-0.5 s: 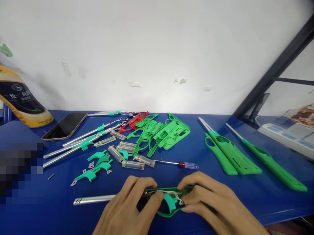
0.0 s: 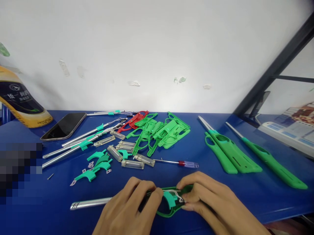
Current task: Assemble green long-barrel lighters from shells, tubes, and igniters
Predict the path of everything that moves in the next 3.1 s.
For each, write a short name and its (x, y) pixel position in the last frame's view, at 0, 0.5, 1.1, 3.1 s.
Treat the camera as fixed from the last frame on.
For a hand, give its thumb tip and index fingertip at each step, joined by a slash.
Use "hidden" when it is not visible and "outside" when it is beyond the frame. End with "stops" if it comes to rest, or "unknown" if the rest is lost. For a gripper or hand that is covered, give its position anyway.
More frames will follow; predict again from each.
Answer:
right hand: (183, 199)/(187, 208) (182, 199)/(184, 206) (182, 200)/(182, 210) (177, 192)/(185, 207)

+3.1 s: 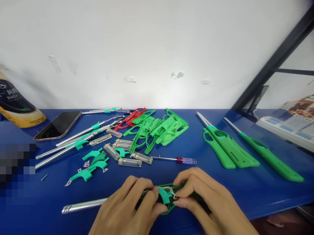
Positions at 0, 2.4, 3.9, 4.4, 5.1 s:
green lighter shell half: (173, 197) (174, 206) stops
metal barrel tube with wired igniter: (103, 202) (100, 209) (97, 213) stops
teal plastic trigger: (164, 195) (166, 204) stops
right hand: (174, 189)/(183, 203) (180, 193)/(168, 195) (187, 197)/(171, 194) (184, 198)/(169, 198) (183, 198)/(168, 197)

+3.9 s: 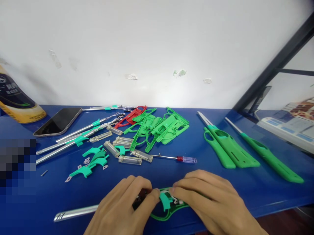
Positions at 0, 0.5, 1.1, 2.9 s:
metal barrel tube with wired igniter: (96, 209) (96, 209) (95, 209) (133, 200)
left hand: (148, 199)/(157, 194) (146, 201)/(157, 192) (144, 196)/(154, 199) (114, 182)/(133, 171)
right hand: (187, 195)/(171, 192) (184, 197)/(169, 196) (182, 196)/(167, 195) (187, 185)/(168, 180)

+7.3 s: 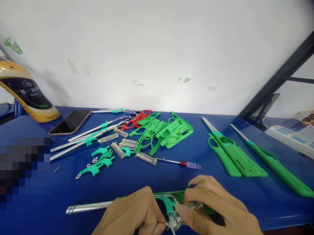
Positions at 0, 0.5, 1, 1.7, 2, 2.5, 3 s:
green lighter shell half: (178, 198) (178, 198) (183, 200) (191, 203) stops
clear gas cartridge: (185, 214) (186, 219) (206, 184) (195, 188) stops
right hand: (178, 206)/(183, 209) (183, 206)/(186, 212) (209, 181)/(202, 183) (195, 180)/(191, 187) (195, 180)/(191, 187) (194, 188)/(188, 182) (196, 188)/(189, 186)

